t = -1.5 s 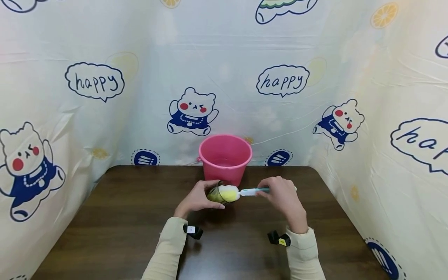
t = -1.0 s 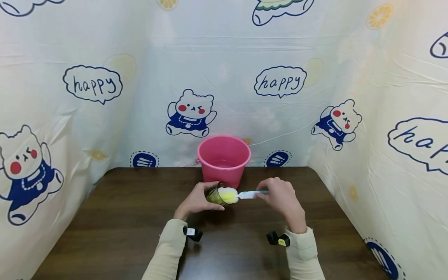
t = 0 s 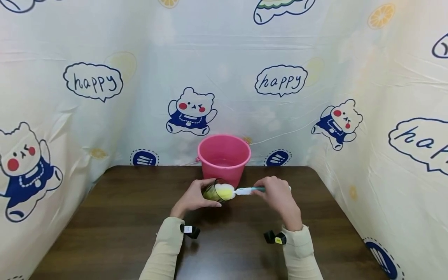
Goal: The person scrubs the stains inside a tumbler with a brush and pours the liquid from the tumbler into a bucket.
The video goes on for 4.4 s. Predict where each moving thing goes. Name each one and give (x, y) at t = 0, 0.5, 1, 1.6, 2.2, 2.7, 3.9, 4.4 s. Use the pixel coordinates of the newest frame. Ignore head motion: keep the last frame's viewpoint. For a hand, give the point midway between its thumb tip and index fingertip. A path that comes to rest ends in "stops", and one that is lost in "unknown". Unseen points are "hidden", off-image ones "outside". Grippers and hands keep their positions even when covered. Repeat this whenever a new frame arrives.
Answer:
sponge cup brush with blue-white handle: (240, 191) (240, 190) (241, 194) (235, 195) (234, 192) (238, 185) (239, 186) (237, 183)
right hand: (245, 193) (245, 193) (246, 197) (238, 202) (238, 198) (242, 191) (243, 189) (241, 186)

